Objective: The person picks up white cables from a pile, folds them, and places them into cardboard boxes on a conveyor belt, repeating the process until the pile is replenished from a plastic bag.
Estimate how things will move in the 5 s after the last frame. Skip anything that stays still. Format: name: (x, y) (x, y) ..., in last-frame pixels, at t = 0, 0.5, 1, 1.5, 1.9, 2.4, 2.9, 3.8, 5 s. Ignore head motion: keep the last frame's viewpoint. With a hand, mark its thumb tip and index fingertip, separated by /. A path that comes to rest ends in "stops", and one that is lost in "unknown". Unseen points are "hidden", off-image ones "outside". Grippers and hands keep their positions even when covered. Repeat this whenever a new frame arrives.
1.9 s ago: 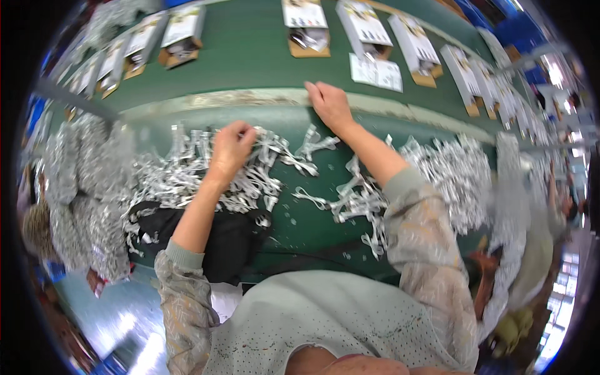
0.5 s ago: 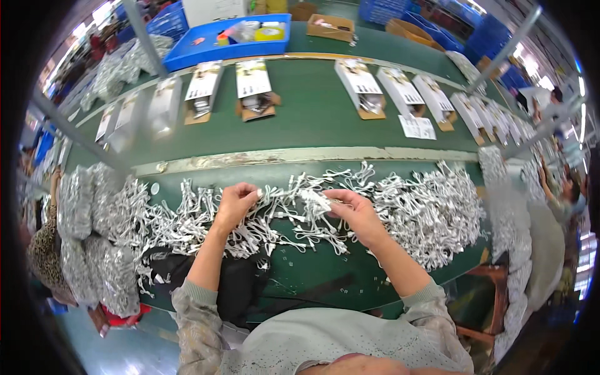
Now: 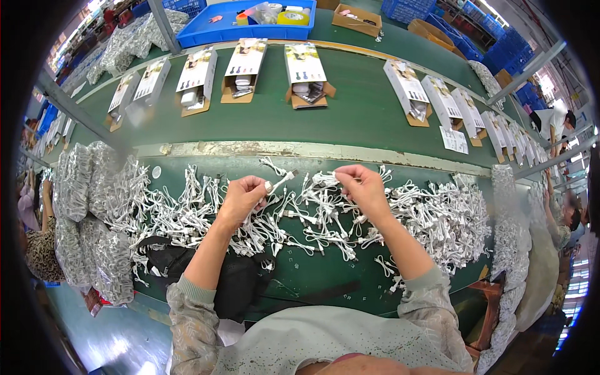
folded white USB cable: (278, 184) (273, 120) (287, 90) (317, 91) (317, 91) hidden hidden hidden hidden
folded white USB cable: (326, 178) (342, 99) (370, 99) hidden hidden hidden hidden hidden hidden
folded white USB cable: hidden hidden hidden (290, 120) (273, 149) (274, 127) (288, 91) hidden hidden
folded white USB cable: hidden hidden hidden hidden (284, 184) (352, 105) hidden hidden hidden
folded white USB cable: hidden hidden hidden hidden hidden (273, 173) (273, 173) (293, 99) hidden
left hand: (268, 183)/(266, 188) (266, 127)/(266, 133) (283, 94)/(284, 99) (289, 101)/(292, 106) (267, 137)/(269, 133) (268, 133)/(263, 135) (287, 97)/(282, 96) (221, 161)/(223, 153) (220, 190)/(210, 173)
right hand: (340, 175)/(338, 173) (353, 104)/(353, 104) (378, 98)/(380, 99) (376, 108)/(379, 105) (299, 174)/(293, 168) (355, 109)/(358, 111) (350, 108)/(353, 106) (296, 106)/(295, 112) (256, 197)/(256, 194)

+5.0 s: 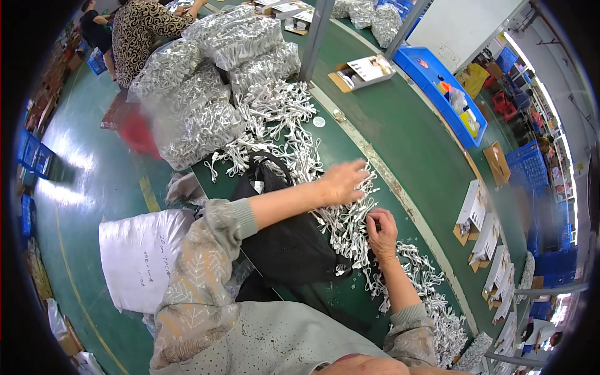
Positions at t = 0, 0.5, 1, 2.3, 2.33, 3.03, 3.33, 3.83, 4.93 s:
bunch of white cables: (300, 155) (299, 144) (296, 140) (342, 171) (348, 177) (376, 200) (403, 194) stops
folded white USB cable: hidden hidden hidden hidden hidden hidden (414, 193) (461, 241) hidden
folded white USB cable: hidden hidden hidden hidden hidden hidden (419, 188) (438, 207) (465, 193)
left hand: (356, 189)/(361, 170) (308, 138)/(308, 118) (235, 160)/(229, 153) (350, 161)/(346, 144) (353, 165)/(349, 146) (372, 189)/(373, 180) (413, 177)/(418, 177) (421, 206)/(415, 202) (430, 202)/(431, 201)
right hand: (369, 218)/(372, 217) (371, 219)/(373, 218) (371, 215)/(372, 214) (357, 223)/(362, 216) (357, 222)/(362, 217) (389, 222)/(390, 220) (419, 200)/(419, 197) (459, 242)/(455, 247) (437, 225)/(440, 221)

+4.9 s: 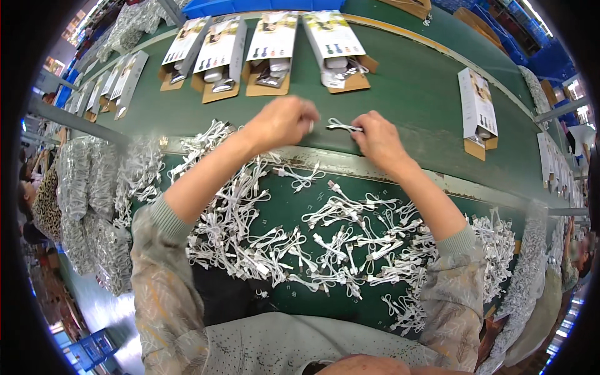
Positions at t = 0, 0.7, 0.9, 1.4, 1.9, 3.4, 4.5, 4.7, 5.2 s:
folded white USB cable: (343, 126) (322, 81) (334, 74) hidden hidden hidden hidden hidden hidden
folded white USB cable: (309, 124) (266, 93) (294, 80) hidden hidden hidden hidden hidden hidden
folded white USB cable: hidden hidden hidden (263, 133) (306, 170) (267, 94) hidden hidden hidden
folded white USB cable: hidden hidden hidden hidden hidden (350, 165) (332, 113) (337, 121) (352, 81)
folded white USB cable: hidden hidden hidden hidden hidden hidden (322, 116) (329, 121) (366, 150)
left hand: (307, 125)/(313, 121) (266, 107)/(259, 111) (288, 87)/(283, 88) (241, 126)/(249, 112) (289, 181)/(294, 176) (260, 98)/(258, 99) (319, 114)/(321, 115) (328, 119)/(331, 116) (364, 152)/(366, 140)
right hand: (356, 135)/(357, 126) (323, 86)/(322, 88) (335, 72)/(335, 74) (378, 82)/(379, 82) (327, 176)/(326, 166) (369, 174)/(371, 163) (351, 114)/(351, 102) (350, 130)/(350, 121) (361, 87)/(366, 93)

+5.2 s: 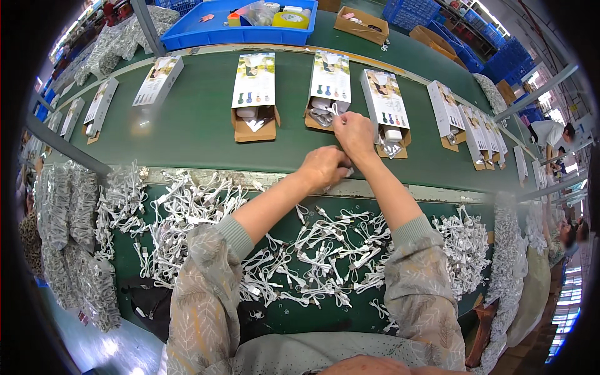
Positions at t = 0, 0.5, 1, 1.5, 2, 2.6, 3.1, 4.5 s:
folded white USB cable: (333, 112) (349, 113) (383, 118) (411, 125) hidden hidden hidden hidden
folded white USB cable: (345, 172) (340, 175) (353, 137) (364, 134) (364, 134) (364, 134) hidden hidden
folded white USB cable: hidden hidden hidden hidden (351, 220) (301, 120) hidden hidden
folded white USB cable: hidden hidden hidden hidden (306, 174) (329, 181) (259, 152) (303, 126)
left hand: (344, 175)/(344, 164) (339, 177)/(340, 169) (350, 151)/(357, 143) (328, 141)/(343, 133) (283, 181)/(286, 171) (321, 189)/(315, 184) (245, 167)/(241, 172) (236, 227)/(238, 219)
right hand: (338, 117)/(343, 122) (355, 109)/(351, 115) (389, 113)/(386, 116) (374, 162)/(377, 167) (360, 223)/(363, 219) (307, 125)/(312, 128) (304, 155)/(309, 152) (286, 195)/(285, 192)

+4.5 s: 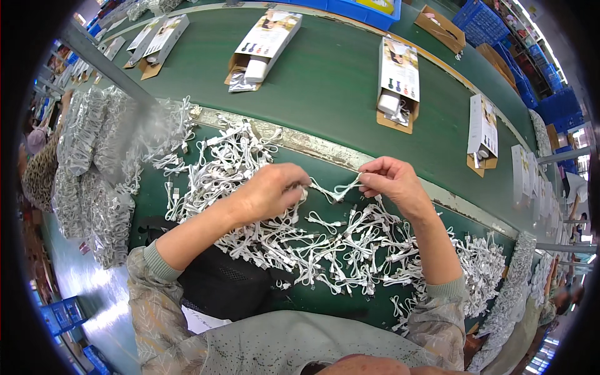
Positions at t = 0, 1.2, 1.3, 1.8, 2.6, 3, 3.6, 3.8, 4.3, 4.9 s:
folded white USB cable: (347, 187) (326, 96) (326, 96) hidden hidden hidden hidden hidden hidden hidden
folded white USB cable: hidden (234, 146) (237, 148) (241, 171) (285, 76) (311, 85) (349, 96) stops
folded white USB cable: hidden hidden hidden hidden (295, 189) (309, 159) (270, 80) (296, 66) hidden hidden
left hand: (300, 193)/(303, 185) (248, 168)/(250, 160) (250, 171)/(253, 163) (244, 171)/(247, 167) (293, 80)/(290, 78) (313, 96)/(320, 83) (268, 95)/(265, 101) (291, 75)/(289, 83) (287, 126)/(287, 122) (271, 170)/(261, 169)
right hand: (363, 176)/(361, 171) (287, 183)/(280, 171) (293, 189)/(287, 179) (291, 188)/(294, 160) (297, 195)/(298, 190) (316, 163)/(312, 158) (317, 163)/(328, 166) (307, 167)/(320, 173) (309, 164)/(322, 172) (309, 158)/(321, 165)

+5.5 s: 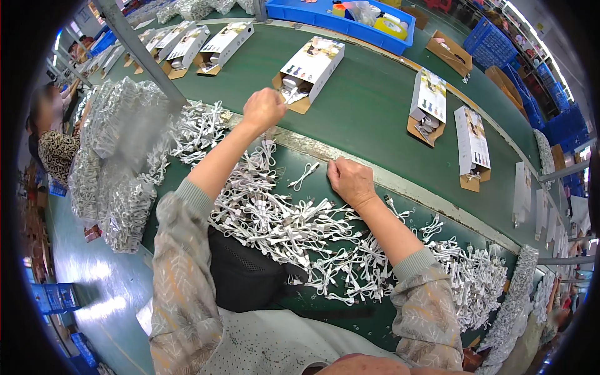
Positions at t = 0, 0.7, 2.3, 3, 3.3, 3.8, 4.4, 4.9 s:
folded white USB cable: hidden (262, 152) (329, 95) hidden hidden hidden hidden hidden
folded white USB cable: hidden hidden (286, 137) (330, 113) hidden hidden hidden hidden
folded white USB cable: (304, 176) (304, 176) (304, 176) (304, 176) (304, 176) (306, 163) (338, 86) (370, 93)
folded white USB cable: hidden hidden hidden hidden hidden (253, 125) (257, 123) (316, 106)
left hand: (280, 107)/(278, 110) (249, 150)/(259, 142) (288, 143)/(273, 141) (320, 111)/(322, 105) (249, 134)/(249, 114) (248, 132)/(254, 122) (250, 129)/(246, 127) (312, 117)/(307, 122)
right hand: (331, 164)/(339, 172) (330, 162)/(339, 171) (330, 164)/(339, 172) (330, 164)/(338, 172) (330, 163)/(336, 166) (323, 170)/(325, 171) (335, 88)/(335, 90) (366, 91)/(365, 94)

